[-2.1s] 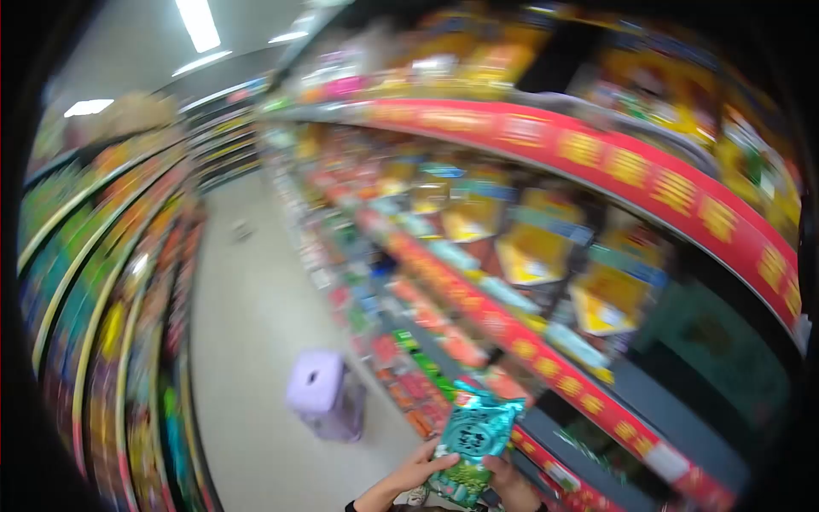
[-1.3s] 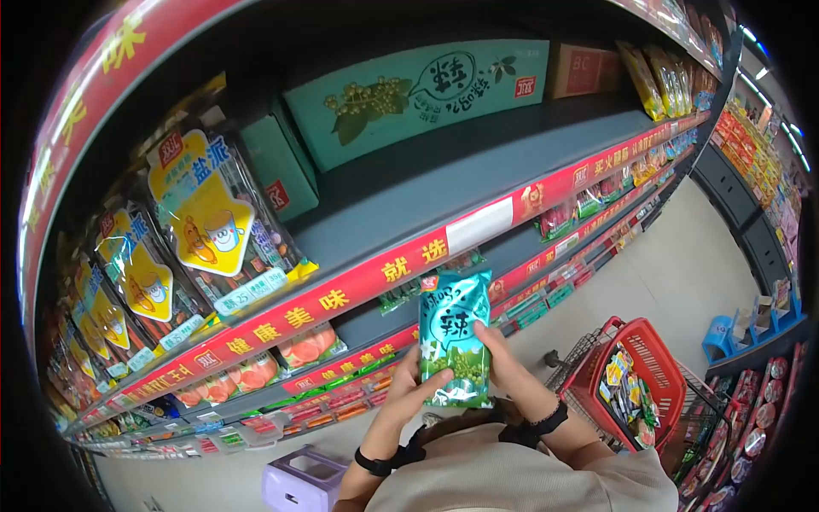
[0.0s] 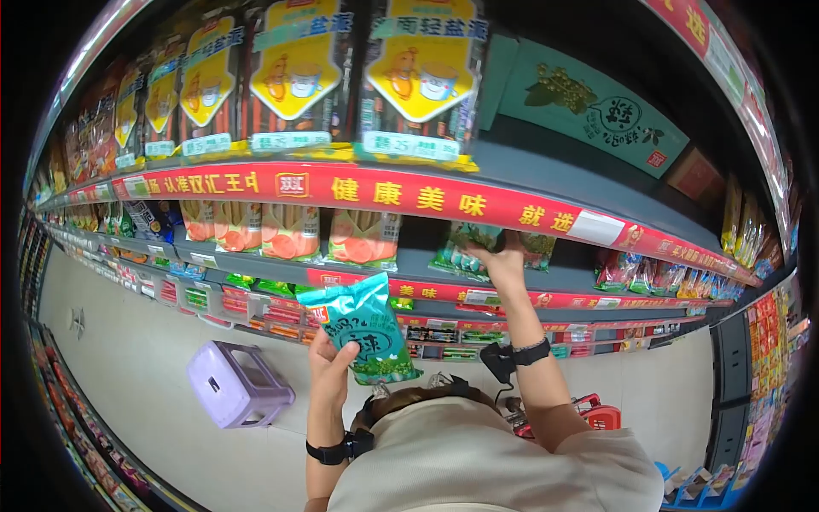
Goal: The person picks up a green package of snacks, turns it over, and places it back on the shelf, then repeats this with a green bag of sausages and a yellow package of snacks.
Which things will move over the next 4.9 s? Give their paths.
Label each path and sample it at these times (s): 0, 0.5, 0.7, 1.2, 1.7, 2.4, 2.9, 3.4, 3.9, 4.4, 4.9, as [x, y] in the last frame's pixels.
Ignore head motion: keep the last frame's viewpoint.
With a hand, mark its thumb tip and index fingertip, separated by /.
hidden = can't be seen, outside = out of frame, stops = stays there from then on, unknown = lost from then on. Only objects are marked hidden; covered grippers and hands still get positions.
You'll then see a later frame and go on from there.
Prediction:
teal snack bag: [362, 330] [348, 350] [354, 352] [367, 348] [404, 337] [439, 325] [429, 313] [407, 316] [429, 313] [469, 292] [544, 263]
teal snack bag: [466, 250] [424, 252] [426, 248] [430, 248] [438, 245] stops
teal snack bag: [536, 250] [536, 250] [536, 250] [536, 250] [525, 258] [533, 260] [539, 263] [475, 254] [480, 254] [510, 259] [501, 258]
left hand: [357, 343]/[347, 315] [337, 363]/[328, 333] [339, 362]/[335, 333] [354, 356]/[352, 328] [389, 335]/[391, 319] [433, 323]/[433, 306] [423, 308]/[425, 298] [391, 310]/[396, 301] [416, 305]/[422, 297] [459, 279]/[459, 271] [497, 270]/[486, 232]
right hand: [470, 246]/[496, 220] [432, 251]/[453, 215] [436, 247]/[452, 216] [456, 250]/[484, 224] [523, 241]/[558, 228] [546, 236]/[567, 225] [523, 255]/[558, 234] [460, 251]/[500, 227] [466, 256]/[512, 231] [498, 307]/[498, 280] [573, 251]/[581, 235]

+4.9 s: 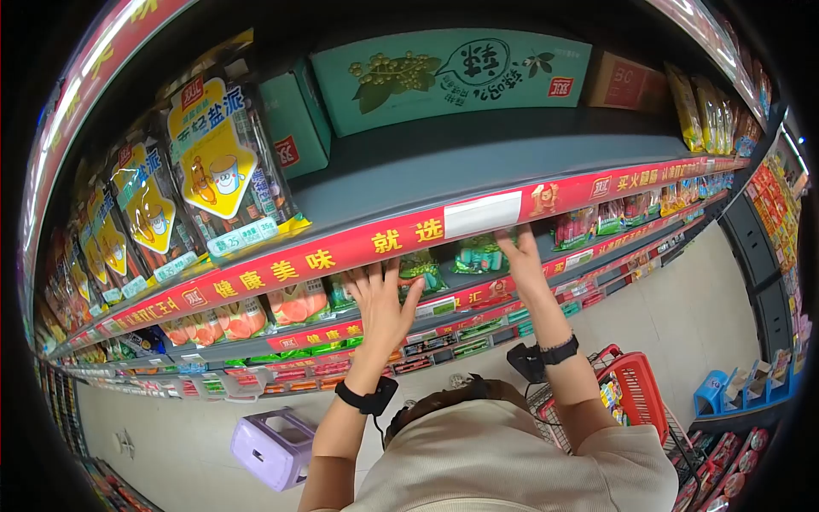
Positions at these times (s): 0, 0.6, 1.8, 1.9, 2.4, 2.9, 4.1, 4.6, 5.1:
teal snack bag: [477, 253] [514, 256] [485, 261] stops
teal snack bag: [340, 293] [340, 293] [340, 293] [340, 293] [340, 293] [340, 293] hidden hidden [427, 278]
teal snack bag: [420, 271] [419, 267] [419, 267] [419, 267] [419, 267] [419, 267] [419, 267] [419, 267] [497, 256]
green bag of sausages: hidden hidden hidden hidden [648, 413] [348, 422] [494, 315] [490, 307] [547, 283]
left hand: [419, 285]/[393, 252] [419, 277]/[394, 243] [593, 444]/[598, 424] [588, 447]/[592, 428] [584, 455]/[589, 432] [347, 441]/[338, 415] [406, 264]/[356, 238] [416, 259]/[377, 243] [476, 244]/[451, 231]
right hand: [498, 231]/[506, 208] [488, 280]/[514, 257] [624, 406]/[634, 397] [631, 402]/[639, 393] [658, 431]/[661, 415] [398, 464]/[395, 442] [503, 256]/[513, 240] [498, 249]/[492, 243] [552, 231]/[543, 229]

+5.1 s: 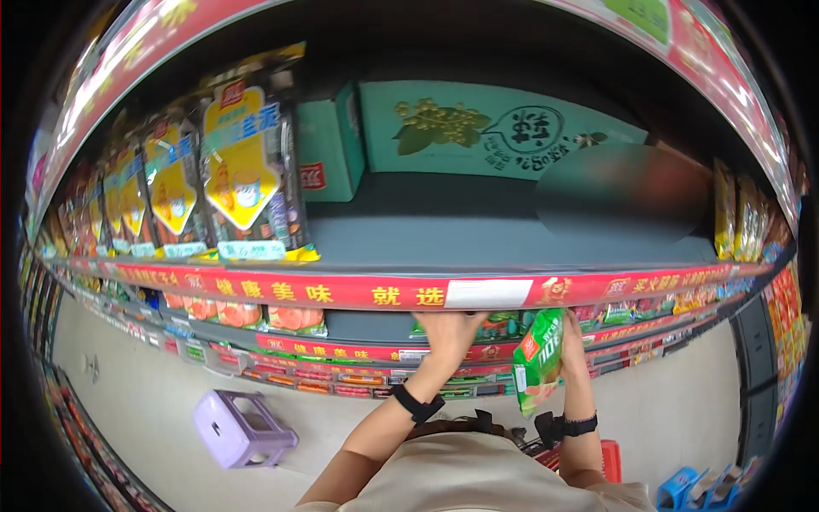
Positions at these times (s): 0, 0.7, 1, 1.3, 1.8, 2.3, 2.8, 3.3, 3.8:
teal snack bag: [424, 326] [417, 327] [418, 328] [423, 324] [432, 317] [440, 310] stops
teal snack bag: [496, 325] [444, 325] [448, 327] [459, 323] [476, 317] [492, 311] stops
green bag of sausages: [540, 360] [518, 349] [523, 355] [455, 353] [359, 333] [361, 356] [376, 349] [364, 316] [365, 304]
left hand: [481, 306]/[460, 288] [391, 282]/[385, 273] [397, 298]/[394, 287] [395, 305]/[398, 295] [337, 338]/[326, 308] [328, 352]/[336, 330] [342, 346]/[351, 329] [330, 321]/[322, 284] [320, 295]/[326, 275]
right hand: [560, 311]/[551, 306] [558, 317]/[570, 307] [562, 328]/[563, 311] [502, 316]/[484, 309] [387, 297]/[387, 291] [370, 330]/[374, 322] [389, 337]/[389, 327] [383, 306]/[394, 278] [390, 278]/[397, 264]

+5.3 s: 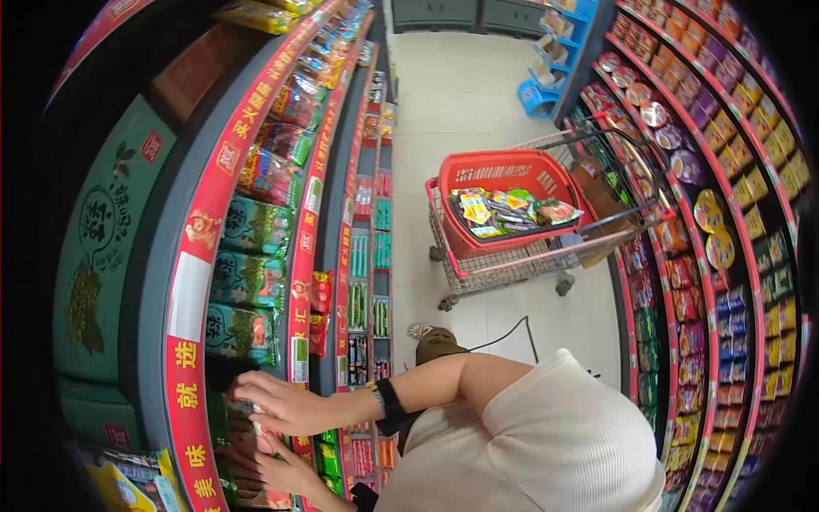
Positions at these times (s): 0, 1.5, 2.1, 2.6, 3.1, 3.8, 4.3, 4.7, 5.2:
green bag of sausages: [250, 442] [225, 411] stops
green bag of sausages: [554, 211] [554, 211] [554, 211] [554, 211] [554, 211] [563, 199] [558, 145] [438, 277] [315, 497]
left hand: [270, 437]/[256, 451] [236, 437]/[236, 443] [222, 434]/[211, 435] [249, 418]/[236, 417] [354, 311]/[341, 303] [549, 232]/[538, 223] [506, 213]/[516, 216] [414, 289]/[384, 287] [349, 449]/[297, 447]
right hand: [260, 413]/[242, 389] [286, 377]/[264, 369] [200, 387]/[201, 386] [216, 414]/[202, 401] [392, 257]/[384, 252] [567, 206]/[580, 210] [559, 171]/[556, 170] [469, 250]/[440, 237] [361, 413]/[330, 391]

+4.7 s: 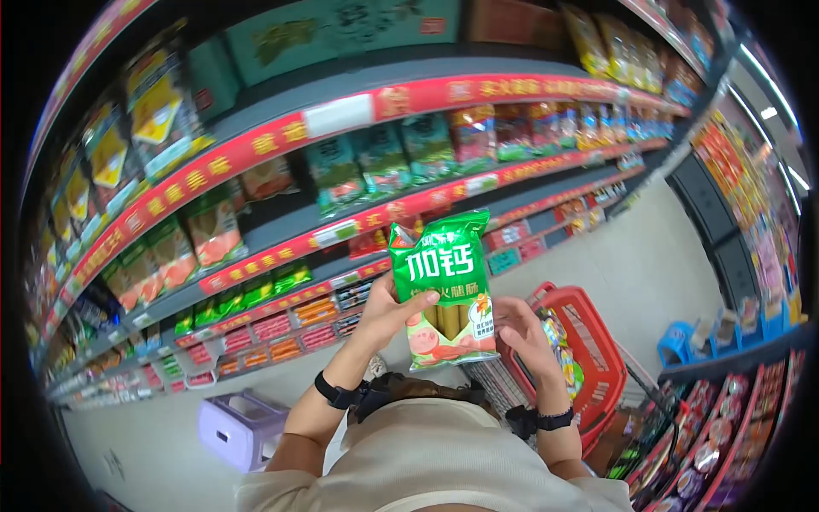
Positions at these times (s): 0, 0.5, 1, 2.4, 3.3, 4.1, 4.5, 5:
green bag of sausages: [444, 292] [205, 254] [193, 234] [177, 202] [208, 201] [171, 226] [186, 220] [209, 217]
left hand: [437, 299]/[429, 274] [275, 290]/[262, 246] [242, 271]/[241, 256] [242, 211]/[249, 207] [264, 230]/[236, 211] [228, 209]/[200, 204] [226, 200]/[205, 197] [229, 204]/[214, 205]
right hand: [496, 335]/[496, 305] [311, 297]/[321, 265] [299, 282]/[309, 251] [268, 198]/[272, 181] [270, 202]/[276, 189] [253, 207]/[273, 171] [276, 191]/[282, 181] [293, 199]/[294, 187]

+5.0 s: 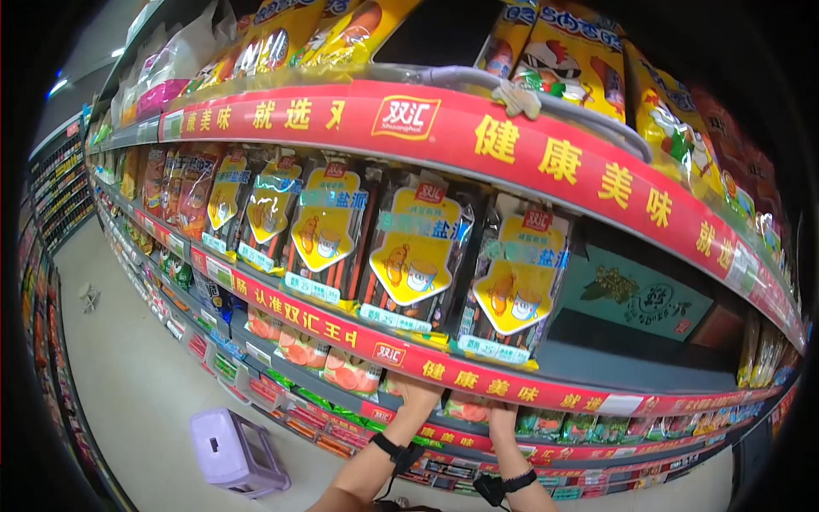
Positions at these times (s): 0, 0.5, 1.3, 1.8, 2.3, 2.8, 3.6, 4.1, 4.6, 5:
green bag of sausages: [470, 407] [466, 404] [468, 406] [464, 404] [462, 404] [459, 407] [461, 409] [477, 410] [486, 408] [486, 408]
left hand: [450, 368]/[433, 354] [454, 371]/[431, 351] [469, 393]/[451, 361] [451, 384]/[430, 357] [440, 384]/[422, 360] [436, 387]/[422, 366] [460, 389]/[450, 370] [454, 394]/[443, 372] [480, 446]/[482, 431] [533, 510]/[540, 493]
right hand: [492, 392]/[499, 382] [492, 389]/[500, 379] [482, 389]/[497, 376] [485, 387]/[498, 379] [481, 388]/[496, 375] [480, 390]/[491, 380] [469, 395]/[484, 379] [480, 428]/[500, 407] [505, 489]/[515, 475] outside

